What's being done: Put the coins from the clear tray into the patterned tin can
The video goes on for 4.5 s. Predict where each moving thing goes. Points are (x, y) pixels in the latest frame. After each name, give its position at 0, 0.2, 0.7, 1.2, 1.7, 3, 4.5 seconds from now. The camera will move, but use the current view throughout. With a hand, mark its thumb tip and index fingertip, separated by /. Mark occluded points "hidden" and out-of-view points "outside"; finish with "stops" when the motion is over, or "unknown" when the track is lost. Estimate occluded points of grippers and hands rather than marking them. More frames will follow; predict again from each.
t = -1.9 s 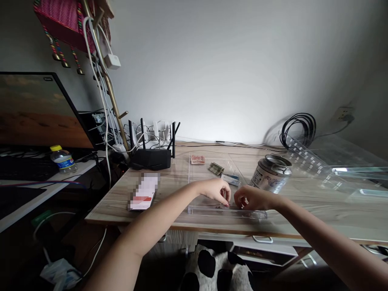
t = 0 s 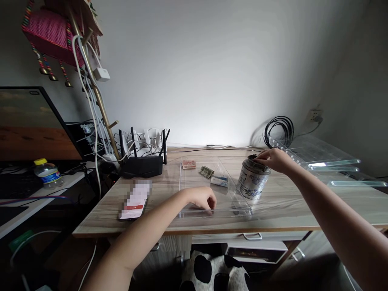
small silver coin: hidden hidden (234, 205) (233, 196) (256, 160) hidden hidden
small silver coin: hidden hidden (212, 208) (212, 204) (215, 197) (252, 158) hidden
left hand: (212, 216)/(212, 211) (211, 216)/(212, 212) (211, 211)/(212, 209) (211, 208)/(212, 206) (214, 196)/(217, 199) (217, 206)/(219, 200) (203, 211)/(207, 208)
right hand: (255, 160)/(255, 162) (253, 163)/(250, 162) (239, 210)/(234, 207) (235, 194)/(236, 194) (259, 159)/(256, 158) (250, 159)/(250, 157) (255, 160)/(257, 159)

